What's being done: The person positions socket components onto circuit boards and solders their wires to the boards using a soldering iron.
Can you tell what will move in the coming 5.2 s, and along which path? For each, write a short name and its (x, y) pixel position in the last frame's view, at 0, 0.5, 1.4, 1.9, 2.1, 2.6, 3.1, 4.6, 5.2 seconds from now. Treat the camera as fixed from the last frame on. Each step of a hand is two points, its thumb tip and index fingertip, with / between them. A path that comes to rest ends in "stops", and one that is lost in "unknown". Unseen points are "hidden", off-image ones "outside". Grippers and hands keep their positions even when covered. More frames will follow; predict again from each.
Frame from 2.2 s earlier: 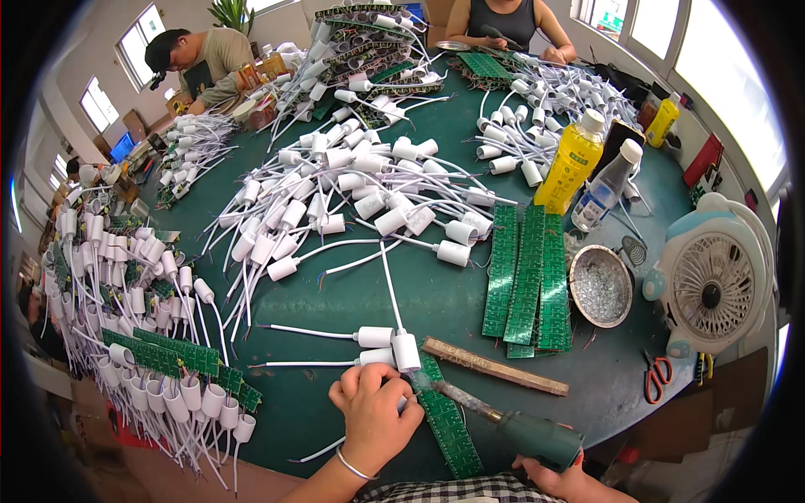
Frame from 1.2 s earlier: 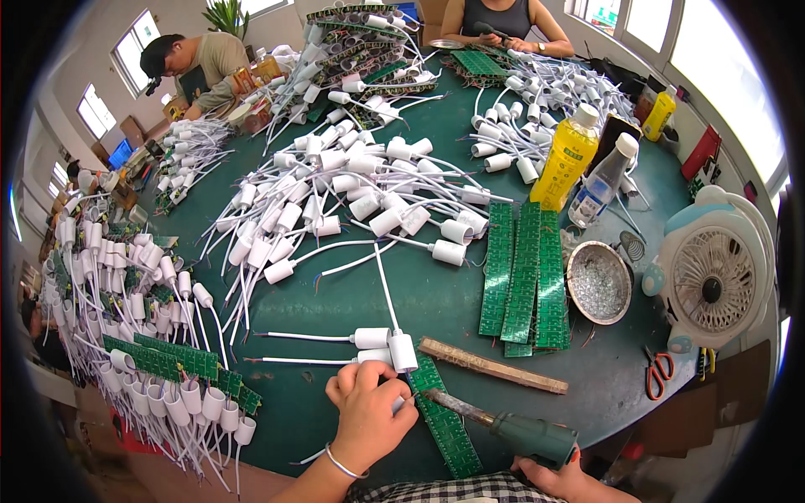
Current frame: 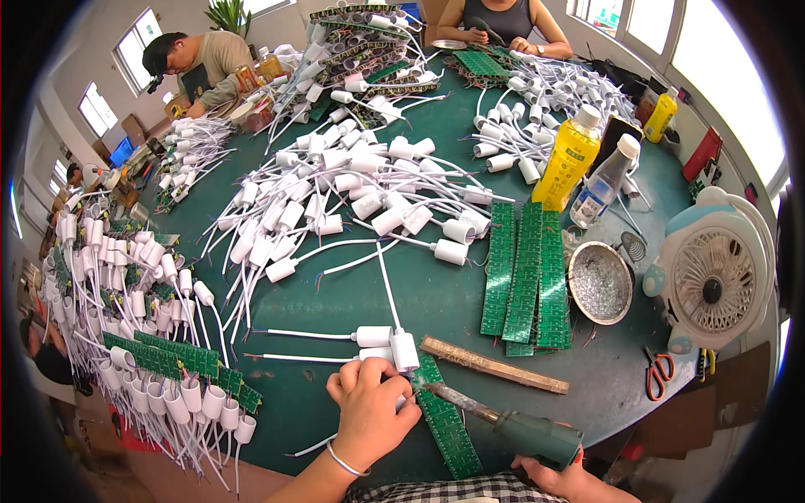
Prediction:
green soldering gun: (535, 436) (531, 437) (640, 355) (633, 342) (636, 346) (635, 359) (637, 359) (640, 367) (637, 384)
white socket with wire: (400, 402) (403, 401) (400, 396) (399, 393) (393, 391) (375, 382) (384, 374) stops
white socket with wire: (280, 269) (280, 269) (280, 269) (280, 269) (280, 269) (280, 269) hidden (386, 425) (386, 413)
left hand: (408, 405)/(404, 401) (411, 404)/(407, 401) (421, 383)/(414, 380) (413, 390)/(400, 361) (409, 384)/(412, 364) (349, 366)/(369, 346) (298, 263)/(291, 256) (394, 419)/(385, 402) (395, 406)/(392, 401)
right hand: (520, 458)/(521, 441) (524, 456)/(523, 438) (634, 360)/(620, 360) (625, 362)/(614, 354) (622, 367)/(612, 356) (625, 375)/(609, 369) (625, 376)/(611, 367) (629, 382)/(629, 361) (617, 412)/(622, 385)

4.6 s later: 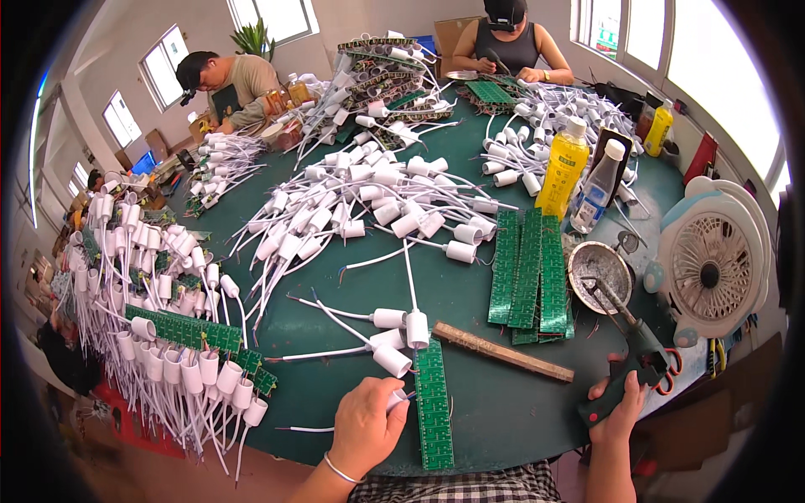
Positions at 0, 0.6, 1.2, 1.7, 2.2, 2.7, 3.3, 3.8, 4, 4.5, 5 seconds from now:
green soldering gun: (645, 356) (643, 371) (542, 439) (529, 441) (559, 439) (532, 457) (531, 458) (581, 402) (610, 393) (600, 400) (607, 401)
white socket with wire: (396, 401) (398, 395) (400, 393) (403, 393) (401, 391) (401, 395) (402, 395) (381, 391) (387, 389) (388, 395) (395, 390)
left hand: (404, 401)/(397, 383) (406, 392)/(403, 385) (412, 395)/(407, 390) (415, 395)/(408, 389) (412, 394)/(408, 388) (414, 398)/(410, 392) (411, 399)/(408, 393) (392, 395)/(386, 389) (395, 392)/(390, 383) (391, 389)/(393, 378) (416, 266)/(418, 252)
right hand: (635, 370)/(634, 353) (625, 399)/(629, 375) (522, 464)/(517, 445) (516, 461)/(511, 448) (527, 464)/(522, 437) (507, 477)/(505, 463) (504, 476)/(502, 464) (555, 432)/(561, 395) (583, 417)/(582, 391) (575, 423)/(577, 393) (583, 425)/(583, 398)

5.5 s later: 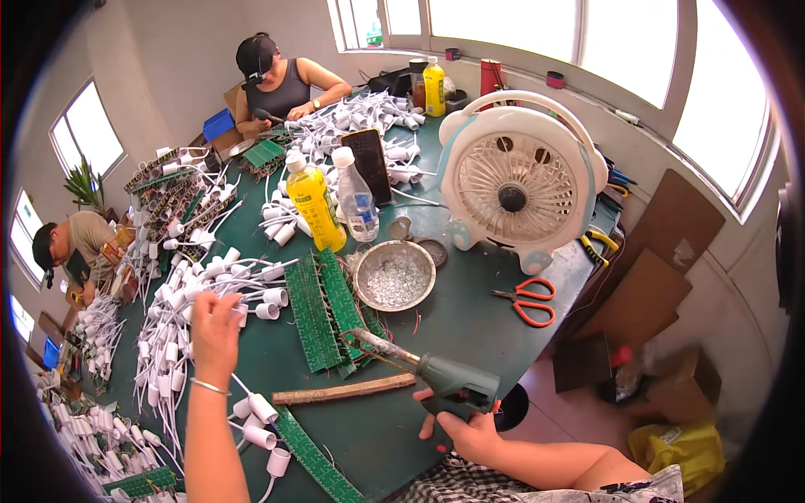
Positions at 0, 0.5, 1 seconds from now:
green soldering gun: (454, 381) (456, 377) (477, 365)
white socket with wire: (267, 311) (301, 480) (301, 465)
left hand: (237, 318)/(234, 299) (312, 485)/(306, 475) (310, 470)/(304, 469)
right hand: (437, 414)/(426, 393) (441, 413)/(434, 385) (461, 402)/(461, 368)

